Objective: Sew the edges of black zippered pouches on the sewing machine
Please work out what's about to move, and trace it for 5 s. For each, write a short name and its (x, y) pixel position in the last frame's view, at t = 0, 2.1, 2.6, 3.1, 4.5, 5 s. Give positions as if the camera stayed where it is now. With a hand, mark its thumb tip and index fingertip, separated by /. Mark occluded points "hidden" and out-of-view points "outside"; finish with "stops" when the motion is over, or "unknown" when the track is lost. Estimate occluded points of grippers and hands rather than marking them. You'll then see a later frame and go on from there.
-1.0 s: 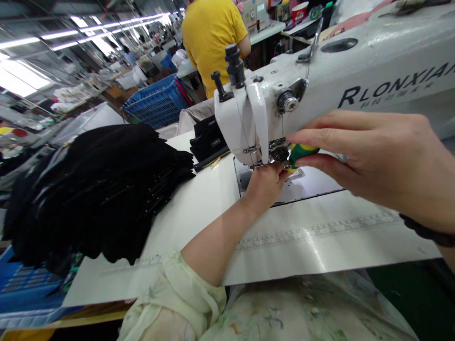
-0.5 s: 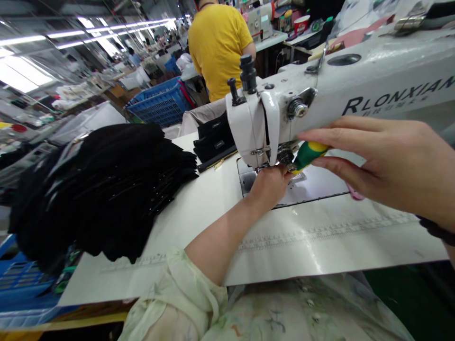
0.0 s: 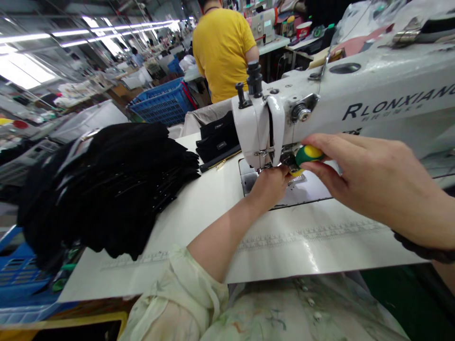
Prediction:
green and yellow screwdriver: (306, 155) hidden (415, 184) stops
black zippered pouch: hidden outside (257, 288) (262, 257) (275, 320) (248, 302)
left hand: (289, 175)/(288, 175) outside (283, 313)/(297, 275) (247, 256)/(247, 215) outside/(234, 267) outside/(241, 247)

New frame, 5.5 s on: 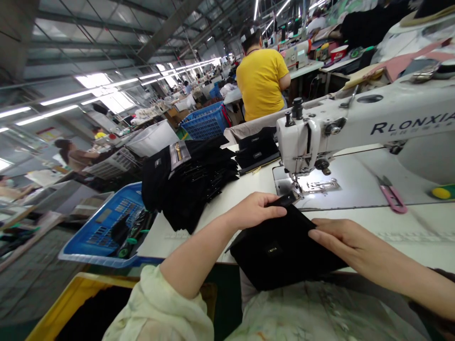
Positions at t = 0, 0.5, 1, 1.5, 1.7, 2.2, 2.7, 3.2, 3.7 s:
black zippered pouch: (283, 248) (280, 244) (278, 241) (277, 235) (276, 232) (269, 227) (277, 203) stops
left hand: (294, 214)/(290, 213) (291, 209)/(285, 216) (286, 206)/(285, 210) (285, 202)/(285, 205) (286, 200)/(286, 204) (280, 196)/(280, 197) (289, 179)/(286, 176) (290, 180)/(289, 176) (289, 178)/(290, 176)
right hand: (304, 234)/(324, 253) (302, 239)/(331, 258) (303, 233)/(324, 246) (319, 226)/(300, 222) (320, 221)/(302, 221) (301, 215)/(297, 220) (304, 196)/(301, 201) (306, 198)/(303, 203) (306, 200)/(303, 204)

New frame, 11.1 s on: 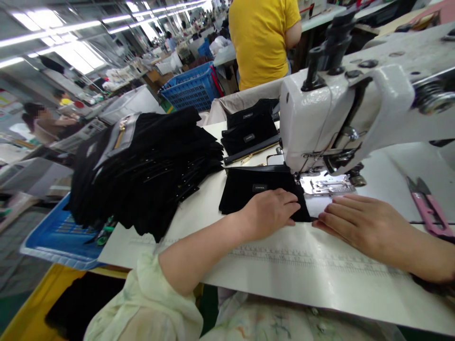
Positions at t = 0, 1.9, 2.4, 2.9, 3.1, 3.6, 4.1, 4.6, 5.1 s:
black zippered pouch: (262, 191) (262, 192) (263, 191) (262, 189) (261, 184) (260, 176) (260, 176) (259, 175) (258, 170)
left hand: (295, 225)/(298, 209) (296, 219)/(302, 214) (301, 221)/(301, 216) (295, 218)/(300, 214) (292, 213)/(298, 210) (291, 200)/(296, 198) (290, 199)/(297, 197) (290, 200)/(296, 197) (287, 192)/(293, 191)
right hand: (317, 218)/(326, 225) (320, 230)/(322, 231) (322, 222)/(307, 217) (329, 219)/(309, 220) (321, 218)/(307, 212) (318, 205)/(303, 200) (317, 209)/(306, 200) (321, 208)/(301, 202) (310, 205)/(299, 196)

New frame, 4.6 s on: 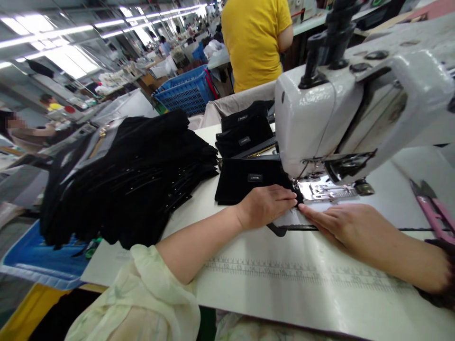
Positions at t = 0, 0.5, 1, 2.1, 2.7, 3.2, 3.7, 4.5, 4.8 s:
black zippered pouch: (256, 180) (255, 175) (254, 171) (256, 175) (275, 246) (284, 247) (279, 243) (284, 251) (282, 246)
left hand: (289, 207)/(295, 203) (286, 198)/(293, 197) (287, 191)/(292, 190) (270, 174)/(274, 162) (296, 230)/(294, 209) (301, 229)/(296, 206) (310, 315)/(309, 273) (323, 329)/(340, 310) (314, 317)/(327, 305)
right hand: (323, 215)/(301, 209) (311, 212)/(299, 202) (311, 211)/(299, 202) (309, 212)/(298, 201) (317, 212)/(298, 202) (318, 211)/(298, 200) unknown

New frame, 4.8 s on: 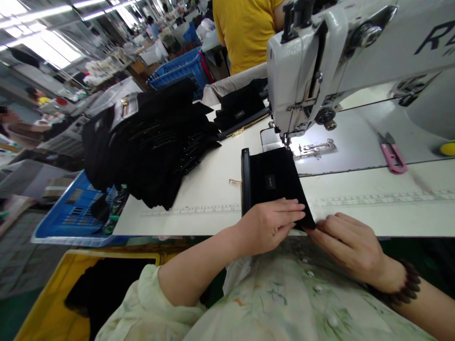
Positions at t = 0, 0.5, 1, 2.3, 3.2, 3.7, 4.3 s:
black zippered pouch: (274, 188) (273, 189) (273, 187) (272, 187) (271, 184) (269, 171) (268, 167)
left hand: (295, 223)/(305, 219) (291, 223)/(303, 220) (293, 225)/(302, 218) (298, 232)/(301, 220) (296, 194)/(295, 182) (292, 181)/(292, 168) (296, 186)/(292, 174)
right hand: (315, 231)/(311, 239) (313, 229)/(311, 237) (314, 231)/(315, 241) (319, 229)/(313, 233) (326, 231)/(302, 228) (318, 212)/(298, 212) (320, 205)/(299, 205)

